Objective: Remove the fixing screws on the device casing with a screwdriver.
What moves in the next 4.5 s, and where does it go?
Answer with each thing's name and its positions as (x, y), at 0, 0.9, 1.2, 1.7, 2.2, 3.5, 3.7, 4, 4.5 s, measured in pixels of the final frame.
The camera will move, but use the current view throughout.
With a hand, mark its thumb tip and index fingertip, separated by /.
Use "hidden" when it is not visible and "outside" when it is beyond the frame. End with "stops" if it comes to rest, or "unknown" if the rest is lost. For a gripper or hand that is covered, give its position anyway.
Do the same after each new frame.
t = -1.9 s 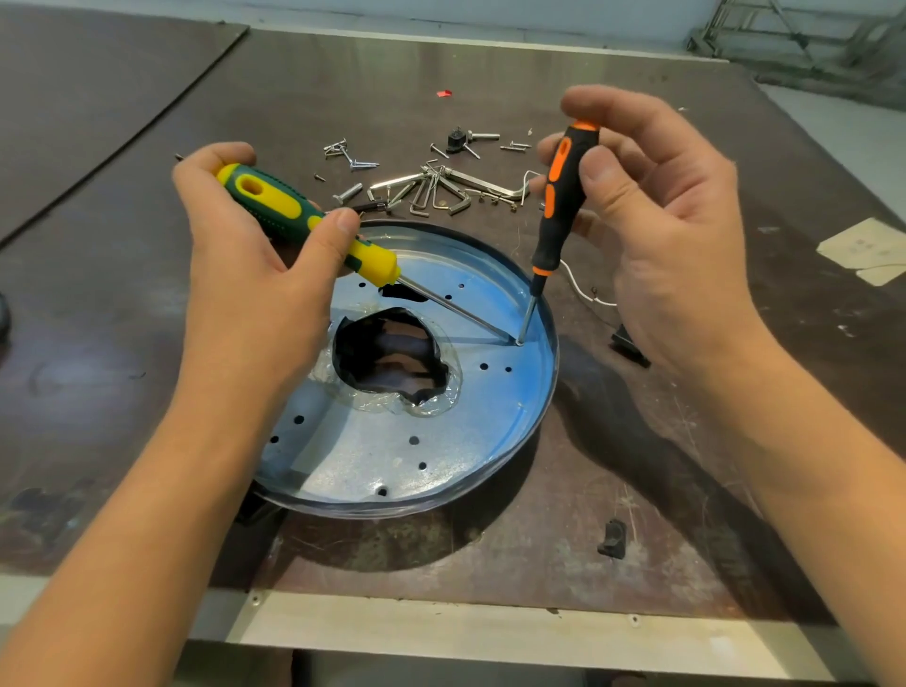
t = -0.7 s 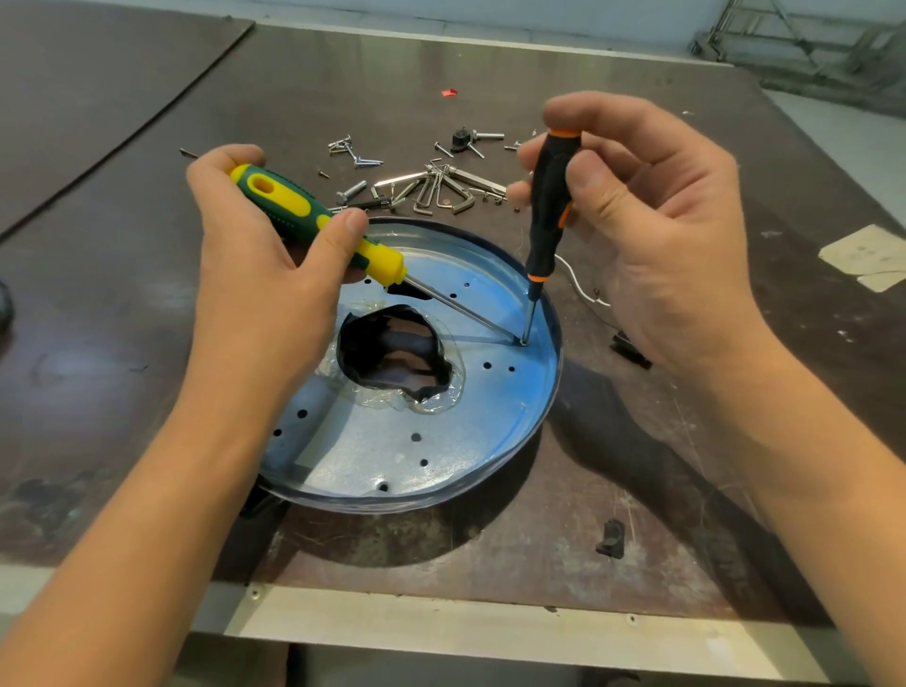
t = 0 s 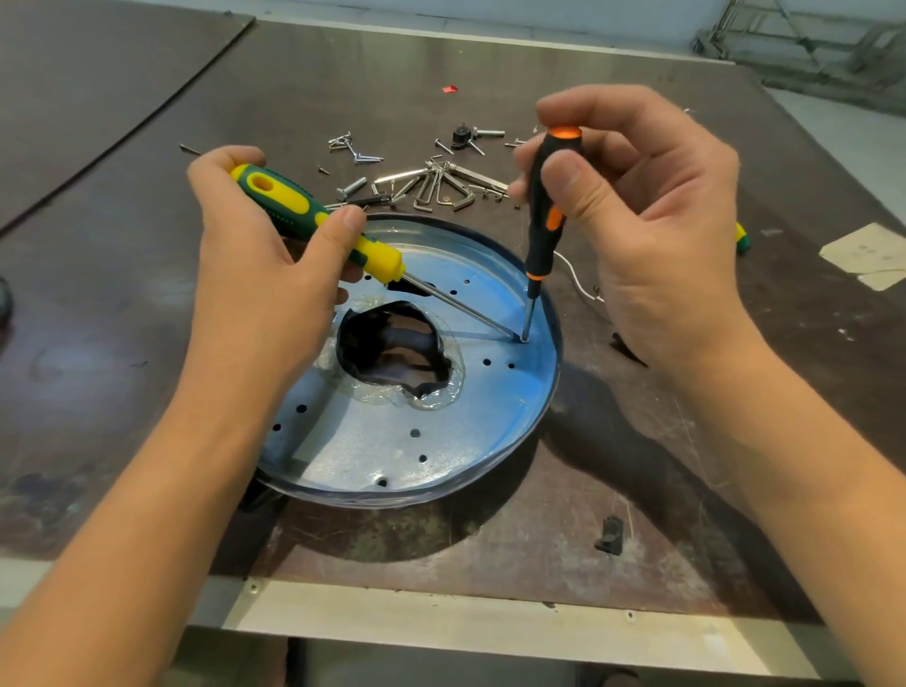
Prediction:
black and orange screwdriver: (544, 229) (551, 223) (546, 225) (565, 226) (554, 225) (569, 223) stops
left hand: (343, 198)/(266, 153) (344, 203)/(270, 167) stops
right hand: (541, 169)/(543, 113) (569, 163)/(556, 114) (549, 171)/(547, 117) (562, 172)/(573, 126) (571, 168)/(573, 107) (606, 150)/(598, 100) (564, 146)/(587, 97) (580, 156)/(582, 116) (580, 142)/(589, 100)

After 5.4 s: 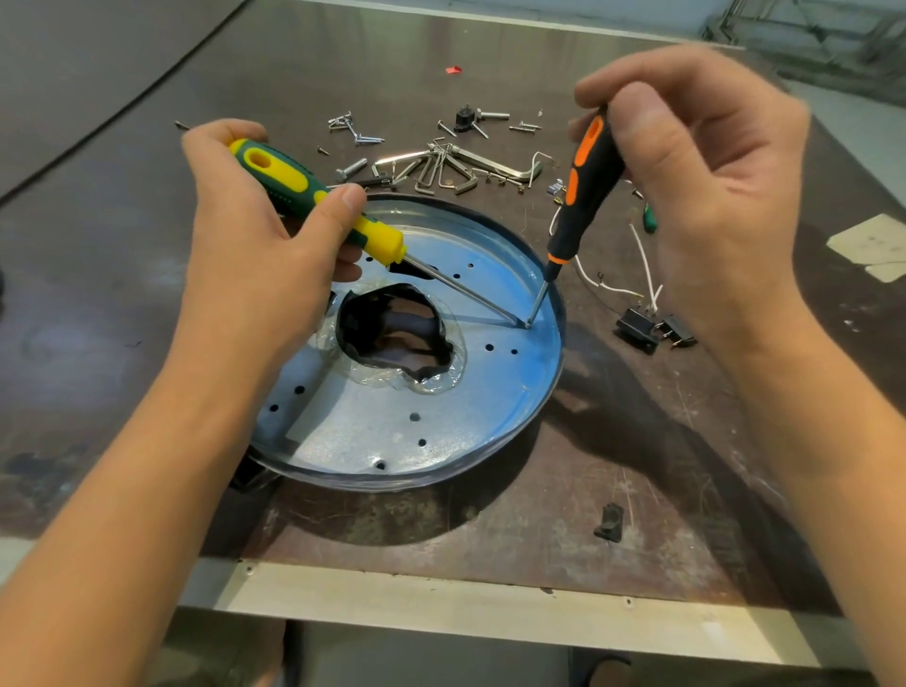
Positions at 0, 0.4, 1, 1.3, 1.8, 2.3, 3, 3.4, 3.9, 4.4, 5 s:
right hand: (605, 107)/(591, 70) (585, 116)/(586, 72) (627, 123)/(596, 68) (607, 122)/(586, 67) (607, 120)/(585, 69) (582, 110)/(583, 68) (590, 116)/(600, 57) (604, 121)/(606, 59) (592, 106)/(600, 66) (593, 131)/(601, 55) (583, 113)/(610, 77)

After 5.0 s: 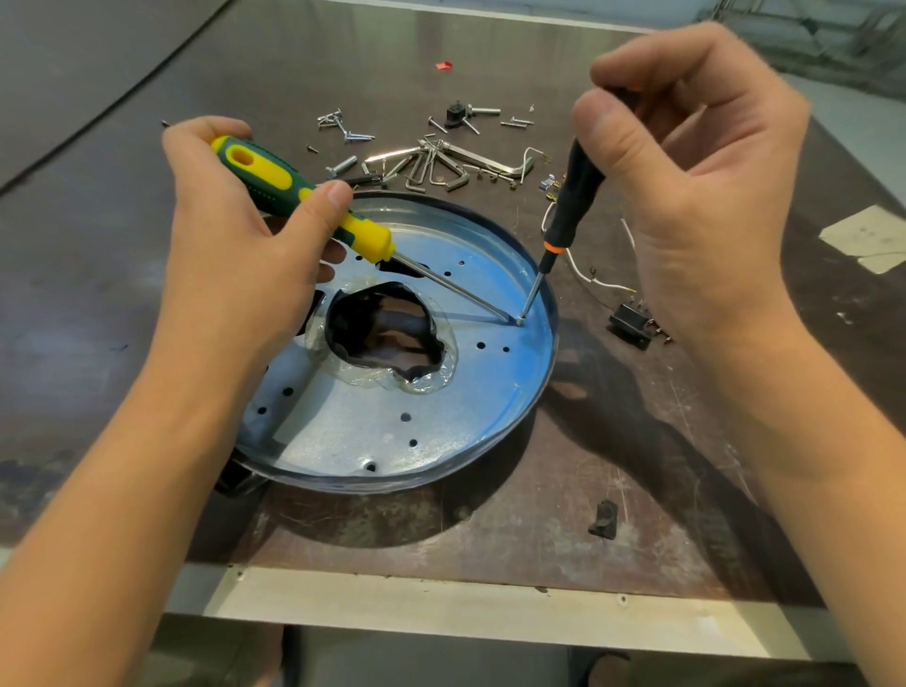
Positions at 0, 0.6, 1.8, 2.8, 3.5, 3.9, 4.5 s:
right hand: (570, 106)/(596, 68) (580, 108)/(577, 61) (575, 120)/(593, 47) (580, 98)/(596, 40) (560, 122)/(583, 50) (574, 116)/(589, 39) (574, 116)/(587, 60)

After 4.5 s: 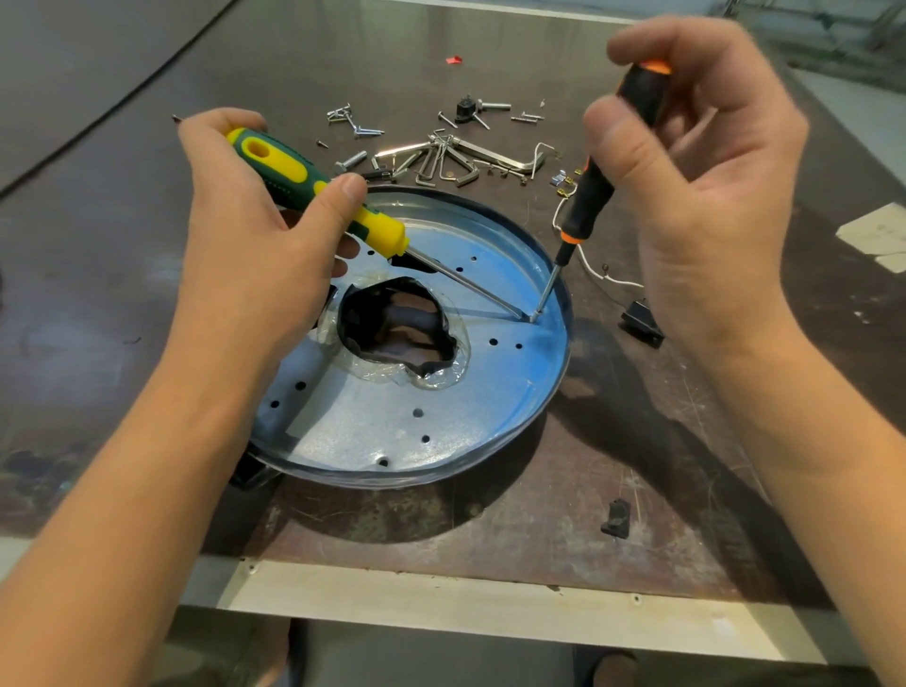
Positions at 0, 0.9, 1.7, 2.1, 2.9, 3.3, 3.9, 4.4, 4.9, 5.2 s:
green and yellow screwdriver: (351, 217) (351, 217) (350, 215) (356, 219) (331, 184) (284, 170) (300, 169) (311, 186) (314, 194) (323, 193)
black and orange screwdriver: (590, 193) (578, 185) (564, 287) (559, 299) (605, 301) (613, 281) (648, 334) (663, 219) (644, 133) (573, 197)
round metal device casing with central hole: (399, 339) (399, 339) (399, 339) (399, 339) (412, 338) (391, 374) (373, 372) (381, 383) stops
left hand: (346, 171)/(270, 126) (349, 170)/(271, 127) (350, 172)/(273, 130) (344, 169)/(274, 132) (304, 131)/(236, 88) (264, 111)/(184, 57) (296, 129)/(200, 48) (301, 128)/(209, 64) (303, 136)/(207, 81) (317, 135)/(217, 83)
right hand: (593, 107)/(607, 51) (590, 133)/(610, 29) (518, 306)/(536, 292) (529, 289)/(538, 290) (528, 260)/(517, 221) (521, 255)/(552, 270) (550, 284)/(542, 293) (599, 64)/(633, 131) (652, 60)/(706, 6) (564, 143)/(603, 98)

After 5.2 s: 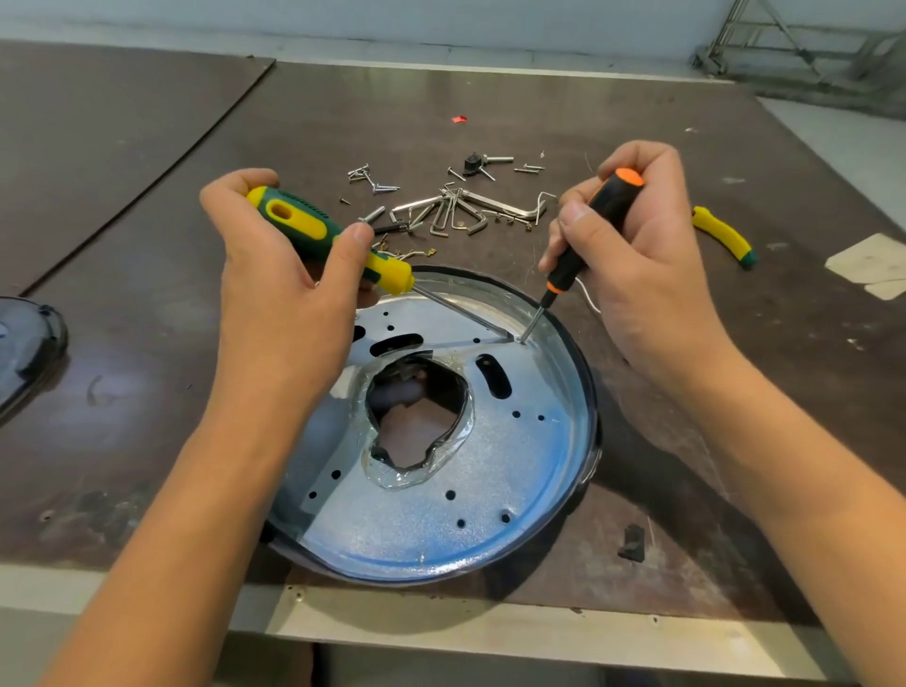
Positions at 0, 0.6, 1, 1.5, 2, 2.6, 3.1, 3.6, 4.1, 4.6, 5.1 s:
green and yellow screwdriver: (362, 262) (363, 262) (366, 261) (387, 273) (375, 259) (378, 259) (377, 261) (377, 261) (377, 261) (378, 264) (385, 265)
black and orange screwdriver: (575, 256) (574, 254) (549, 251) (534, 245) (549, 251) (576, 247) (553, 249) (562, 247) (555, 258) (557, 249) (569, 247)
left hand: (358, 216)/(280, 182) (357, 217)/(287, 183) (367, 225)/(297, 184) (384, 232)/(315, 196) (377, 227)/(310, 178) (385, 226)/(308, 175) (389, 228)/(304, 182) (389, 229)/(301, 183) (388, 230)/(302, 187) (387, 227)/(305, 186) (385, 225)/(311, 189)
right hand: (565, 212)/(596, 179) (570, 209)/(597, 177) (547, 216)/(553, 142) (514, 199)/(518, 156) (569, 205)/(560, 148) (596, 195)/(596, 154) (581, 206)/(562, 154) (579, 195)/(573, 148) (544, 217)/(559, 164) (586, 202)/(575, 141) (604, 189)/(591, 151)

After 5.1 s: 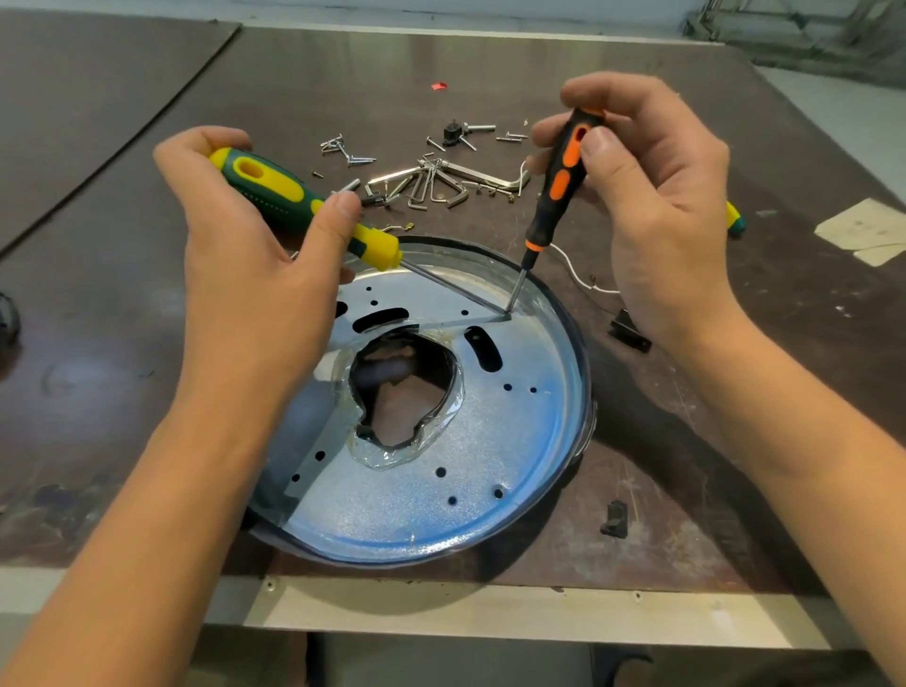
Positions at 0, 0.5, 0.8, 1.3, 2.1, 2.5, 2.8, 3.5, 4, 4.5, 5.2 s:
left hand: (344, 188)/(257, 147) (346, 186)/(259, 144) (342, 187)/(255, 147) (343, 189)/(259, 144) (351, 191)/(258, 142) (349, 192)/(261, 144) (350, 194)/(263, 150) (359, 195)/(265, 156) (365, 198)/(267, 160) stops
right hand: (584, 145)/(568, 102) (561, 141)/(562, 98) (562, 143)/(560, 101) (571, 147)/(573, 101) (585, 151)/(569, 97) (577, 144)/(572, 95) (543, 153)/(566, 108) (547, 146)/(565, 101) (576, 145)/(568, 97) (573, 139)/(569, 102) (596, 130)/(574, 99)

